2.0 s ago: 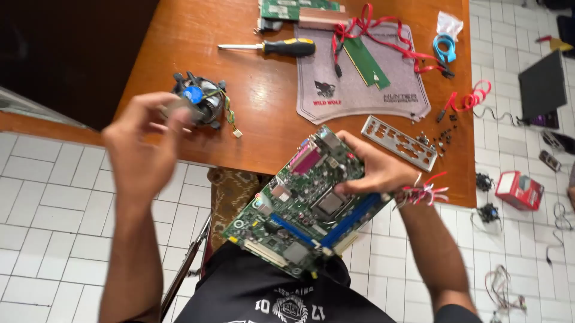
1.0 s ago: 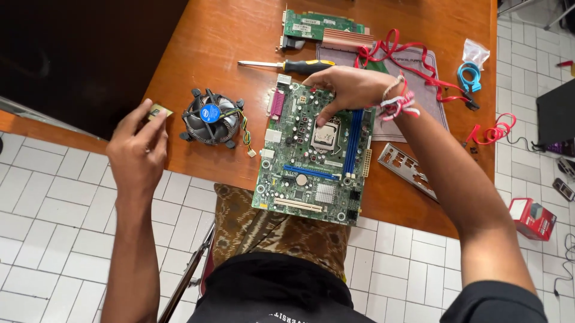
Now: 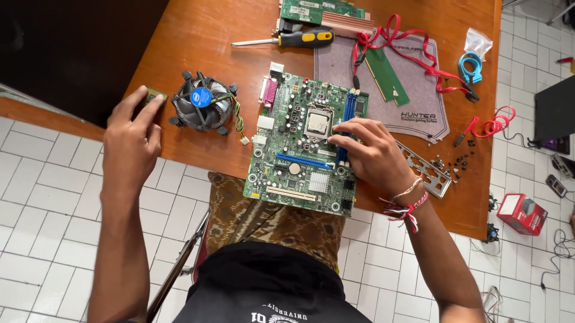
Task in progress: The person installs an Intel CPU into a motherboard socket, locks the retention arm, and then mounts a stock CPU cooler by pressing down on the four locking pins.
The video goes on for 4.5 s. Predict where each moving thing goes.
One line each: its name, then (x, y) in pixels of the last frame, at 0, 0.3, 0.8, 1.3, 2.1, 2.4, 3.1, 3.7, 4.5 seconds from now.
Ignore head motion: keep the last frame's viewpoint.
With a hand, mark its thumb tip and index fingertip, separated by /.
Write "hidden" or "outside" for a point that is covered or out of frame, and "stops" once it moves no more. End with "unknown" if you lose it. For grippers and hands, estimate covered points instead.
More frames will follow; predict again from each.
metal socket load plate with retention arm: (318, 122) (320, 122) (321, 124) (321, 120) (326, 91) stops
left hand: (152, 124)/(159, 95) (134, 123)/(152, 89) (316, 158)/(318, 132) (317, 158)/(316, 139) (315, 158)/(313, 133) (315, 156)/(309, 136) (314, 156)/(296, 150) stops
right hand: (344, 144)/(331, 140) (350, 141)/(333, 140) (349, 139)/(334, 133) (344, 100)/(346, 99) (341, 97)/(339, 94) (335, 111)/(334, 103) (318, 133)/(317, 113) stops

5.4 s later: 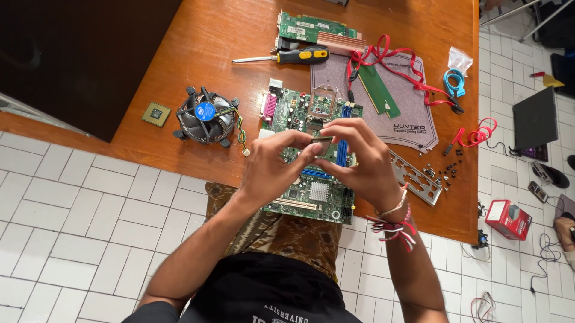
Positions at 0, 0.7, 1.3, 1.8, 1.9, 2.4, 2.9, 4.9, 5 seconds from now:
square Intel CPU: (322, 141) (404, 177) (418, 200) (437, 174) (446, 164) (500, 40) (450, 28) (438, 38) (438, 38)
left hand: (317, 147)/(317, 147) (313, 149)/(319, 141) (235, 131)/(252, 132) (192, 132)/(207, 128) (186, 131)/(199, 127) (160, 124)/(162, 122) (156, 119)/(150, 107) (159, 126)/(157, 87) (160, 126)/(157, 88)
right hand: (313, 155)/(321, 131) (405, 198)/(392, 157) (427, 219)/(408, 179) (444, 192)/(442, 147) (451, 180)/(452, 137) (489, 56)/(510, 38) (445, 46)/(460, 27) unknown

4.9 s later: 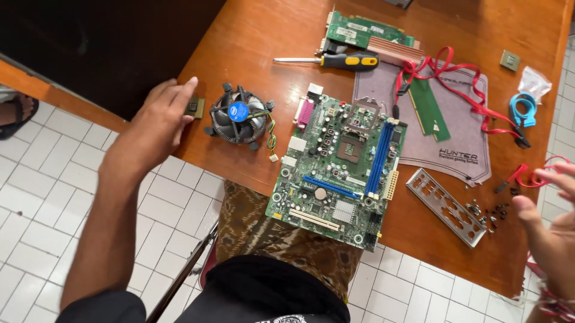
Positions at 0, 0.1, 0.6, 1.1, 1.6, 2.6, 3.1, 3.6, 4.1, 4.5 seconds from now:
square Intel CPU: (193, 107) (193, 107) (184, 110) (229, 85) (390, 120) (387, 137) (385, 139) (382, 125) (372, 144) (369, 148)
left hand: (191, 119)/(194, 80) (192, 120)/(194, 80) (185, 126)/(178, 83) (224, 105)/(220, 57) (379, 128)/(418, 90) (368, 138)/(391, 114) (372, 132)/(382, 124) (370, 123)/(369, 123) (368, 136)/(364, 135) (368, 131)/(365, 135)

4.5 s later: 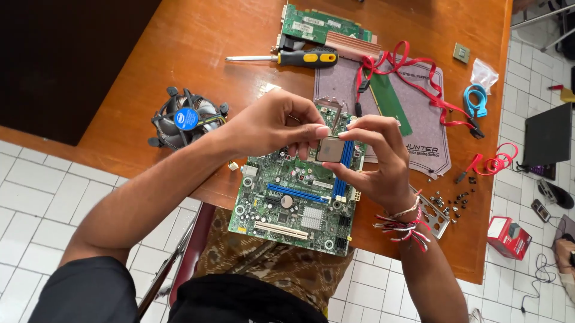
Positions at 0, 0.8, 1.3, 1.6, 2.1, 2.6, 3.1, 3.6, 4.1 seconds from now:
square Intel CPU: (330, 150) (339, 143) (338, 140) (338, 139) (339, 143) (334, 144) (334, 142) (330, 145) (327, 147)
left hand: (325, 133)/(324, 137) (326, 149)/(323, 146) (327, 144)/(321, 144) (327, 144)/(322, 145) (331, 135)/(325, 127) (328, 161)/(332, 126) (329, 154)/(331, 125) (331, 158)/(328, 131) (328, 159)/(328, 133)
right hand: (327, 157)/(344, 130) (328, 152)/(358, 134) (327, 149)/(355, 130) (328, 148)/(351, 125) (329, 146)/(347, 126) (327, 150)/(343, 129) (334, 151)/(352, 127) (330, 155)/(347, 131) (327, 157)/(343, 134)

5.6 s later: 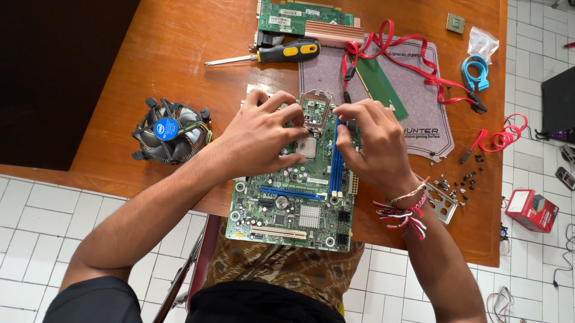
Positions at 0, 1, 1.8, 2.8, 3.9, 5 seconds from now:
right hand: (342, 126)/(335, 112) (341, 138)/(325, 133) (343, 139)/(324, 134) (342, 141)/(323, 136) (343, 140)/(324, 135) (335, 142)/(322, 136)

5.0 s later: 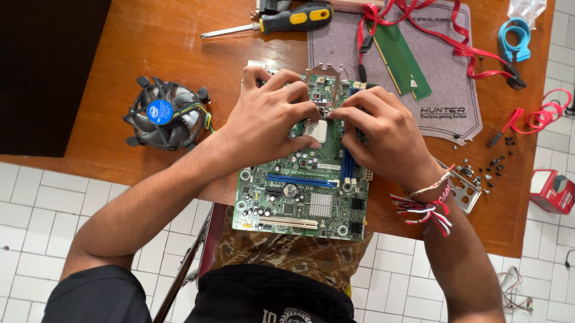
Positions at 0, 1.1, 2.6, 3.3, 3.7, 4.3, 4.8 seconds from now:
left hand: (316, 140)/(309, 121) (308, 124)/(302, 113) (304, 89)/(312, 69) (305, 90)/(315, 71) (305, 88)/(316, 71) (307, 91)/(316, 72) (308, 94)/(316, 71)
right hand: (347, 123)/(333, 117) (313, 143)/(320, 117) (306, 145)/(313, 120) (313, 142)/(324, 120) (311, 135)/(321, 112) (305, 138)/(310, 114) (305, 140)/(314, 117)

